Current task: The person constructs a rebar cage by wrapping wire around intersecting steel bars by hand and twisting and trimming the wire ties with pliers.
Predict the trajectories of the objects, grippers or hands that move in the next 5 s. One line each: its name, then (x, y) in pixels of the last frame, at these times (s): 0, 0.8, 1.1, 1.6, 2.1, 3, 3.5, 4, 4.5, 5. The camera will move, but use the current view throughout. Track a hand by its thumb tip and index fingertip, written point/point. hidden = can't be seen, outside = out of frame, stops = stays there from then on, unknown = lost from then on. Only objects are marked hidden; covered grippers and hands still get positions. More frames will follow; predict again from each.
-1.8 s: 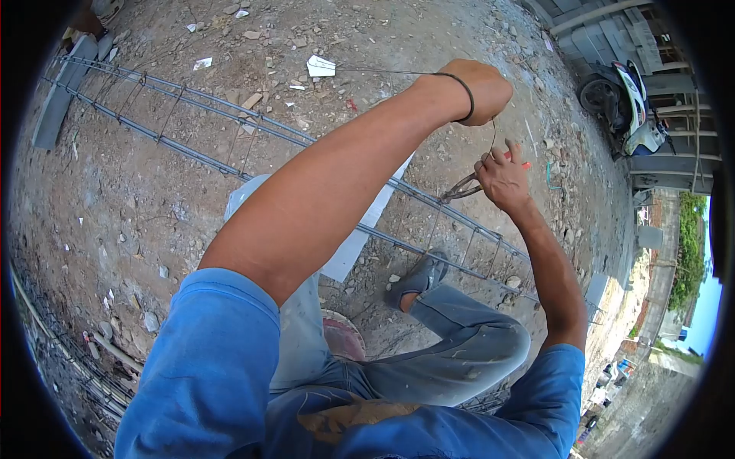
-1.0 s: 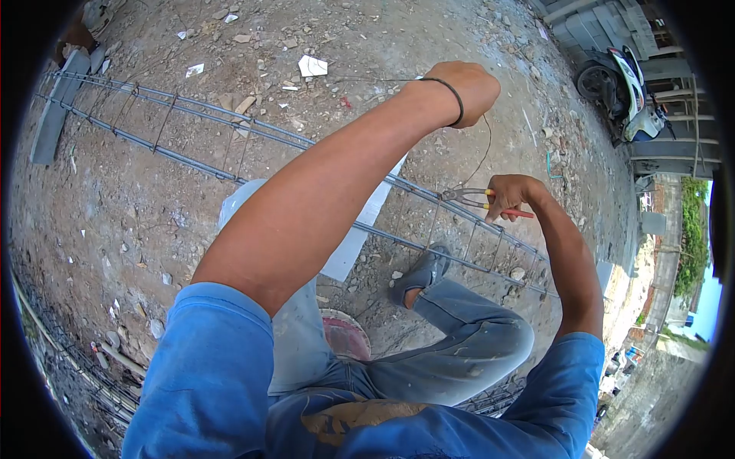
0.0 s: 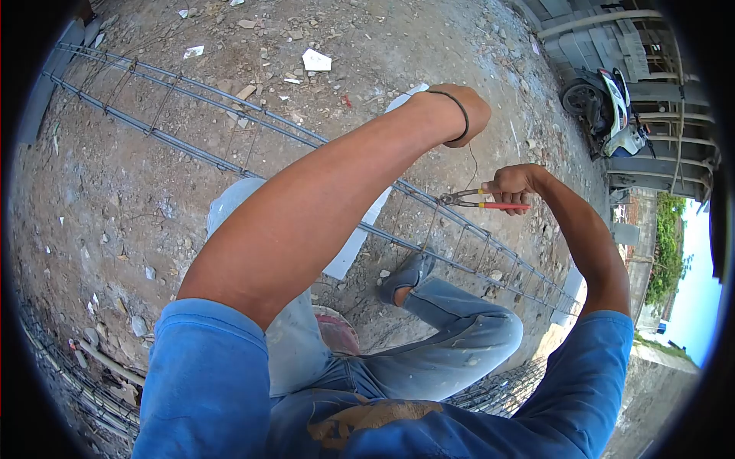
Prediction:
pliers with red and yellow handles: (479, 200) (478, 206) (480, 200) (474, 192) (476, 197) (479, 206) (480, 194) (486, 230) (539, 256) (554, 270)
thin tie wire: (472, 151) (483, 164) (490, 158) (483, 161) (492, 157) hidden hidden (512, 270) (534, 299) (547, 308)
left hand: (448, 130)/(449, 128) (451, 135)/(458, 133) (452, 138)/(458, 138) (459, 136)/(465, 134) (454, 140)/(456, 137) (493, 110)/(476, 99) (494, 111)/(484, 86) (413, 103)/(388, 91) (332, 202)/(317, 193) (304, 193)/(296, 182)
right hand: (483, 187)/(504, 207) (487, 194)/(500, 215) (487, 201)/(506, 208) (498, 201)/(494, 176) (483, 200)/(506, 209) (487, 201)/(503, 225) (496, 198)/(495, 184) (496, 240)/(486, 256) (546, 272)/(522, 280) (561, 285)/(537, 290)

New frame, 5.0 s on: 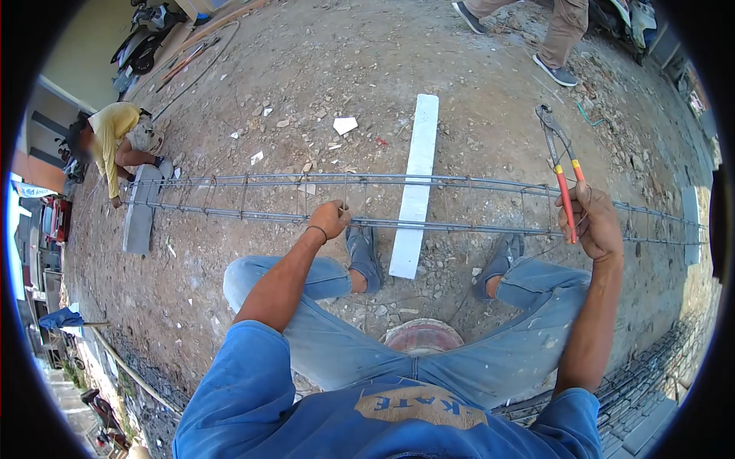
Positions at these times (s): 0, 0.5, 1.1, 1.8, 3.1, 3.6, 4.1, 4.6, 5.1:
pliers with red and yellow handles: (564, 168) (576, 171) (585, 172) (602, 179) (494, 206) (435, 237) (436, 240) (444, 252) (451, 241)
thin tie wire: (586, 216) (598, 221) (605, 226) (615, 238) (522, 258) (445, 273) (436, 266) (436, 239) (429, 213)
left hand: (350, 216)/(345, 211) (349, 211)/(347, 208) (347, 214)/(343, 214) (389, 217)/(386, 219) (385, 223)/(373, 219) (447, 277)/(448, 273) (435, 245)/(426, 247) (446, 234)/(440, 241) (418, 207)/(415, 216)
right hand: (583, 179)/(563, 202) (594, 188)/(574, 208) (604, 190)/(580, 209) (617, 198)/(592, 214) (509, 220)/(497, 242) (443, 258)/(454, 275) (438, 260)/(434, 265) (447, 281)/(446, 254) (465, 270)/(466, 258)

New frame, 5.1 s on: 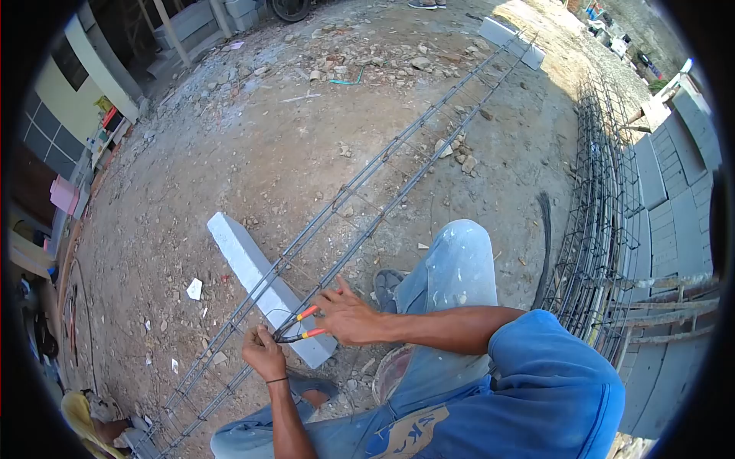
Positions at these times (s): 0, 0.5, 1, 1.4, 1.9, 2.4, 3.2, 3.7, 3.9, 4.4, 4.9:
pliers with red and yellow handles: (300, 326) (278, 314) (292, 271) (275, 325) (262, 334) (303, 354) (264, 289) (333, 213) (326, 220) (271, 322) (293, 398)
thin tie wire: (271, 320) (257, 330) (309, 333) (299, 350) (278, 359) (247, 362) (247, 347) (248, 344) (244, 347) (253, 361) (197, 458)
left hand: (259, 327)/(266, 332) (250, 335)/(260, 334) (306, 336)/(319, 337) (313, 351)/(299, 340) (274, 356)/(276, 345) (226, 351)/(241, 354) (258, 341)/(254, 345) (254, 346)/(254, 348) (250, 349)/(251, 351) (263, 359)/(249, 348) (158, 431)/(163, 428)
right hand: (332, 332)/(324, 323) (307, 336)/(299, 324) (311, 309)/(319, 303) (308, 346)/(305, 338) (294, 352)/(287, 343) (329, 362)/(322, 355) (311, 343)/(269, 303) (335, 249)/(327, 229) (330, 250)/(317, 230) (283, 338)/(280, 338) (300, 404)/(299, 407)

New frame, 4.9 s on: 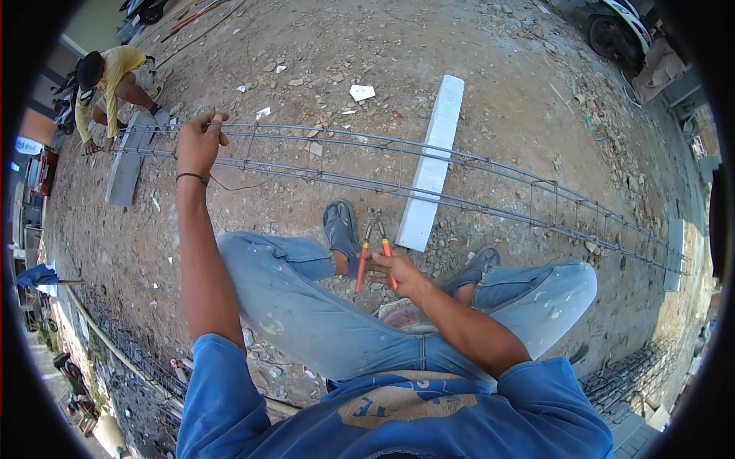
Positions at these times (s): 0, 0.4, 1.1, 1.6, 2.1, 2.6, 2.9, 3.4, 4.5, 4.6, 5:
pliers with red and yellow handles: (374, 244) (360, 229) (362, 227) (363, 227) (366, 228) (386, 220) (398, 208) (343, 276) (361, 228) stops
thin tie wire: (220, 184) (229, 190) (231, 186) (233, 184) (234, 181) (249, 174) (253, 172) (312, 95) (258, 163) stops
left hand: (227, 122)/(231, 126) (235, 124)/(241, 125) (239, 121)/(247, 121) (239, 123)/(246, 124) (241, 120)/(248, 119) (261, 100)/(267, 100) (268, 96)/(274, 100) (313, 80)/(315, 84) (277, 99)/(283, 102) stops
right hand: (372, 255)/(366, 255) (347, 240)/(344, 235) (349, 237)/(349, 231) (352, 230)/(358, 233) (356, 226)/(359, 239) (368, 228)/(378, 235) (420, 223)/(427, 226) (336, 276)/(334, 286) (345, 231)/(348, 231) stops

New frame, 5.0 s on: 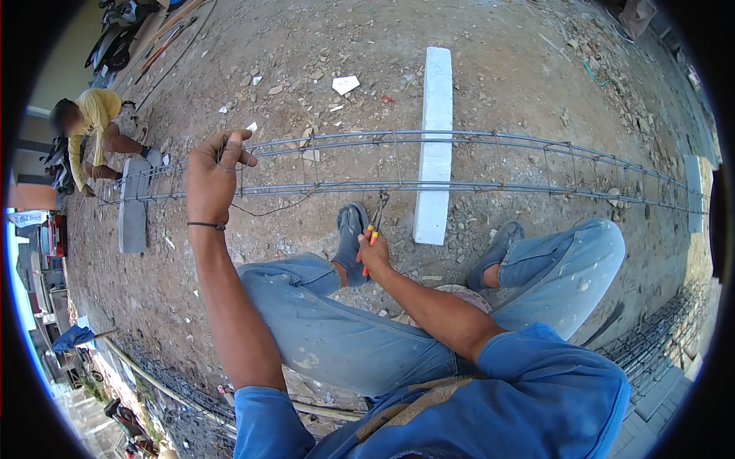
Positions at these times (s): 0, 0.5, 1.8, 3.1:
pliers with red and yellow handles: (372, 231) (405, 229) (426, 273) (432, 256)
thin tie wire: (239, 208) (249, 199) (365, 250) (390, 188)
left hand: (239, 135)/(248, 133) (252, 116)/(261, 120) (364, 233)/(378, 245) (394, 183)/(388, 181)
right hand: (358, 236)/(364, 236) (409, 249)/(412, 250) (417, 283)/(407, 284) (421, 267)/(421, 264)

